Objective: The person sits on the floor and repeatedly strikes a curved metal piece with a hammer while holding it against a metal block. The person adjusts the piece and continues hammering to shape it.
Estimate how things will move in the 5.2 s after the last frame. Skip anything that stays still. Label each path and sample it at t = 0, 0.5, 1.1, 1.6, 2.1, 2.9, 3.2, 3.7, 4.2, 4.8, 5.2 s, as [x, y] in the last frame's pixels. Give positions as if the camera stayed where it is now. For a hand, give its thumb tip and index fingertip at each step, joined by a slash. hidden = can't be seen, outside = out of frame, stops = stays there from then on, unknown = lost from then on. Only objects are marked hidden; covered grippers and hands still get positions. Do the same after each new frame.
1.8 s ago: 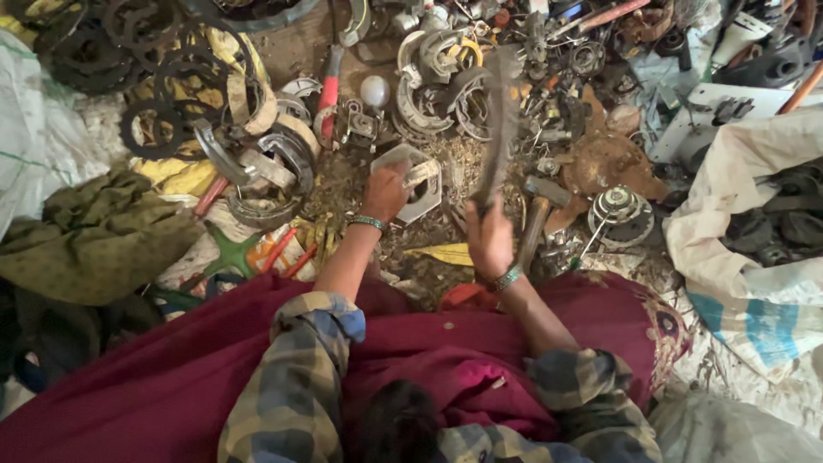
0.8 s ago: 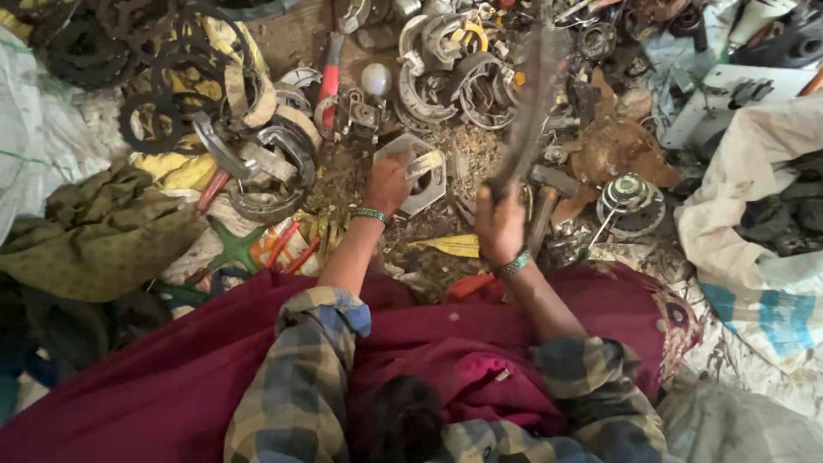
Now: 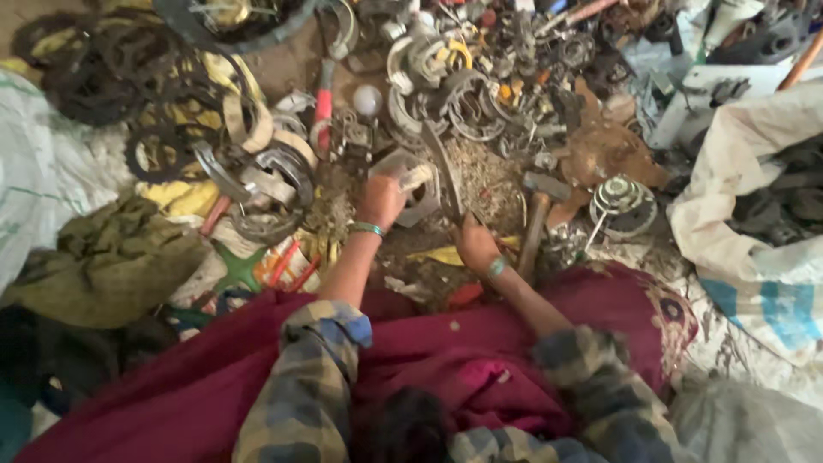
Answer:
curved metal chopping blade: [447, 177] [450, 178] [480, 141] [486, 142] [462, 148] [431, 167] [554, 148] [551, 149] [532, 160] [428, 165] [503, 141]
left hand: [400, 186]/[401, 170] [406, 185]/[403, 170] [404, 193]/[395, 187] [407, 195]/[396, 193] [407, 194]/[395, 174] [401, 190]/[395, 179] [404, 195]/[395, 181] [399, 194]/[394, 188] [397, 192]/[397, 183] [402, 189]/[398, 177] [401, 188]/[396, 173]
right hand: [446, 220]/[463, 204] [452, 224]/[469, 203] [469, 220]/[481, 207] [470, 216]/[481, 212] [460, 219]/[471, 216] [446, 221]/[456, 207] [483, 198]/[483, 201] [484, 198]/[487, 198] [469, 198]/[472, 202] [451, 218]/[459, 194] [468, 200]/[473, 198]

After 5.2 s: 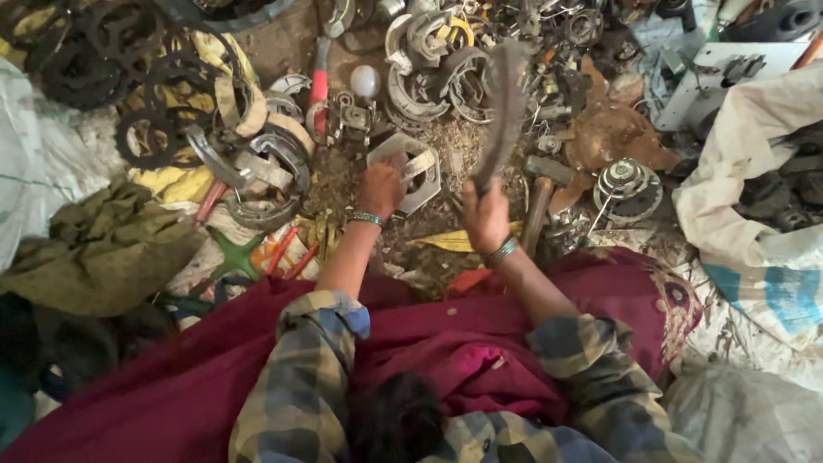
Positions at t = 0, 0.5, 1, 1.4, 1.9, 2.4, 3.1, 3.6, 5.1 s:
curved metal chopping blade: [504, 126] [506, 153] [546, 156] [514, 128] [492, 131] [517, 113] [434, 151] [444, 153] [439, 162]
curved brake shoe with beige lining: [415, 165] [414, 165] [412, 166] [411, 164] [409, 163] [408, 163] [410, 167] [414, 163] [402, 128]
left hand: [401, 176]/[395, 160] [405, 182]/[396, 169] [402, 180]/[395, 166] [409, 177]/[394, 179] [409, 175]/[396, 168] [408, 179]/[393, 178] [396, 167]/[393, 160] [397, 167]/[393, 166] [393, 114]/[381, 108]
right hand: [468, 188]/[474, 185] [464, 202]/[471, 198] [473, 201]/[473, 194] [469, 204]/[478, 202] [467, 204]/[478, 194] [477, 198]/[484, 191] [445, 204]/[457, 198] [449, 207]/[462, 192] [447, 211]/[463, 198]

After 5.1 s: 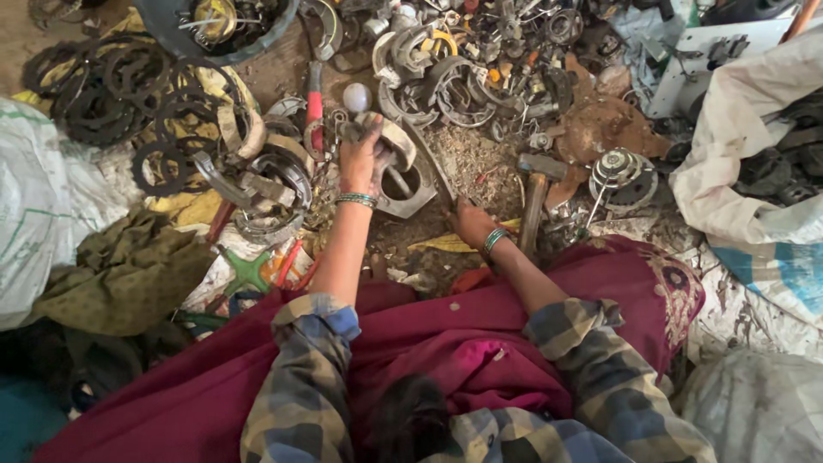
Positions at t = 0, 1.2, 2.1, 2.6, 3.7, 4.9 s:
curved metal chopping blade: [436, 167] [436, 164] [466, 138] [441, 141] [429, 138] [471, 121]
left hand: [382, 124]/[372, 120] [383, 129]/[375, 151] [389, 137]/[381, 157] [387, 141]/[377, 156] [385, 134]/[374, 157] [385, 140]/[373, 164]
right hand: [448, 215]/[463, 201] [441, 213]/[454, 204] [445, 195]/[454, 189] [445, 198]/[454, 193] [443, 197]/[457, 185] [461, 198]/[475, 185]

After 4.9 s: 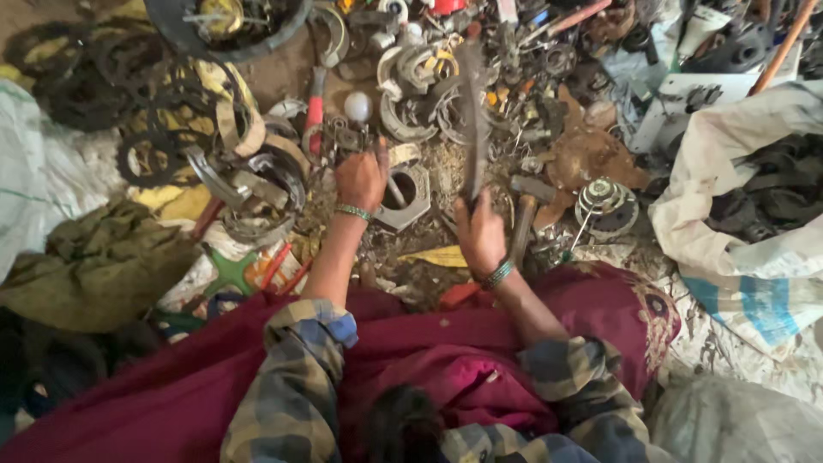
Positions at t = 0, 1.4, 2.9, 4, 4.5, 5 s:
curved metal chopping blade: [476, 135] [433, 153] [425, 155] [435, 178] [454, 167] [447, 188]
curved brake shoe with beige lining: [400, 154] [400, 153] [387, 146] [397, 158] [402, 159] [435, 147]
left hand: [388, 148]/[374, 171] [392, 138]/[379, 167] [374, 141]/[362, 166] [379, 154]/[367, 152] [407, 186]/[392, 159] [426, 170]/[418, 153]
right hand: [462, 210]/[476, 198] [443, 212]/[456, 193] [436, 210]/[448, 202] [445, 224]/[459, 207] [448, 220]/[460, 225] [443, 214]/[457, 217]

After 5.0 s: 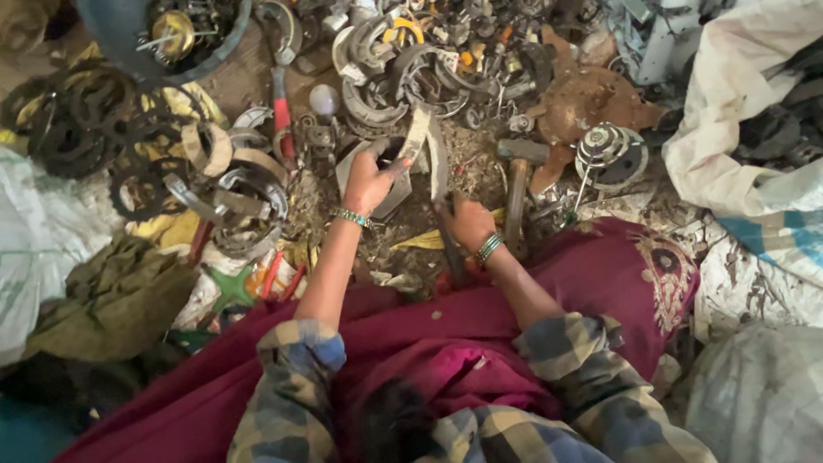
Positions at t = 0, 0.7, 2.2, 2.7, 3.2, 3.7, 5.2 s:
curved metal chopping blade: [438, 174] [452, 178] [447, 178] [448, 171] [446, 170] [417, 171] [438, 135]
curved brake shoe with beige lining: [414, 136] [474, 127] [385, 162] [369, 152] [375, 154] stops
left hand: [408, 162]/[399, 144] [457, 162]/[451, 140] [383, 182]/[371, 175] [362, 173]/[348, 163] [363, 177]/[358, 169] [358, 162]/[361, 165] [355, 168]/[357, 168]
right hand: [438, 202]/[455, 201] [470, 158]/[478, 132] [446, 212]/[462, 191] [444, 235]/[462, 224] [443, 215]/[447, 222] [428, 216]/[440, 205] [430, 200]/[443, 189]

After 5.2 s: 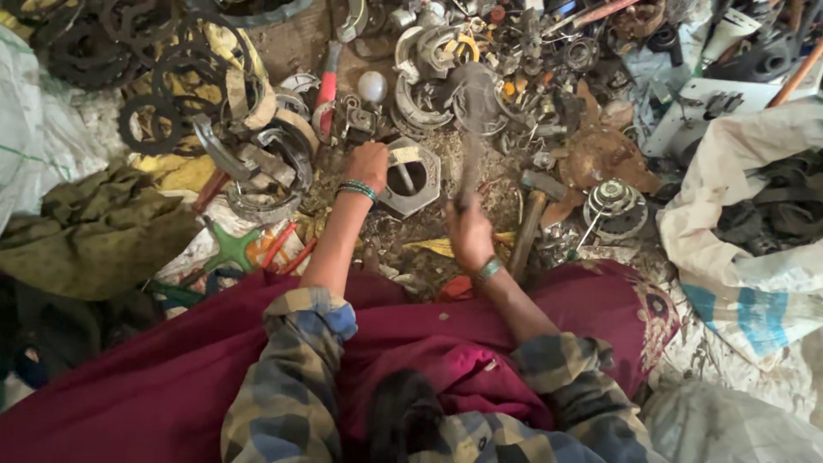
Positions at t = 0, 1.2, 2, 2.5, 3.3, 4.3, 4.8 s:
curved metal chopping blade: [472, 148] [475, 141] [469, 139] [503, 143] [458, 150] [519, 150] [573, 160]
curved brake shoe with beige lining: [401, 156] [421, 174] [419, 178] [422, 178] stops
left hand: [378, 159]/[379, 160] [405, 185]/[403, 180] [406, 188]/[406, 188] [408, 184]/[407, 184] [411, 184]/[409, 188] [412, 186]/[410, 185] [409, 192]/[401, 192]
right hand: [449, 207]/[462, 199] [458, 213]/[473, 209] [458, 217]/[471, 211] [465, 216]/[478, 212] [453, 227]/[467, 221] [472, 217]/[484, 213] [484, 209]/[494, 209]

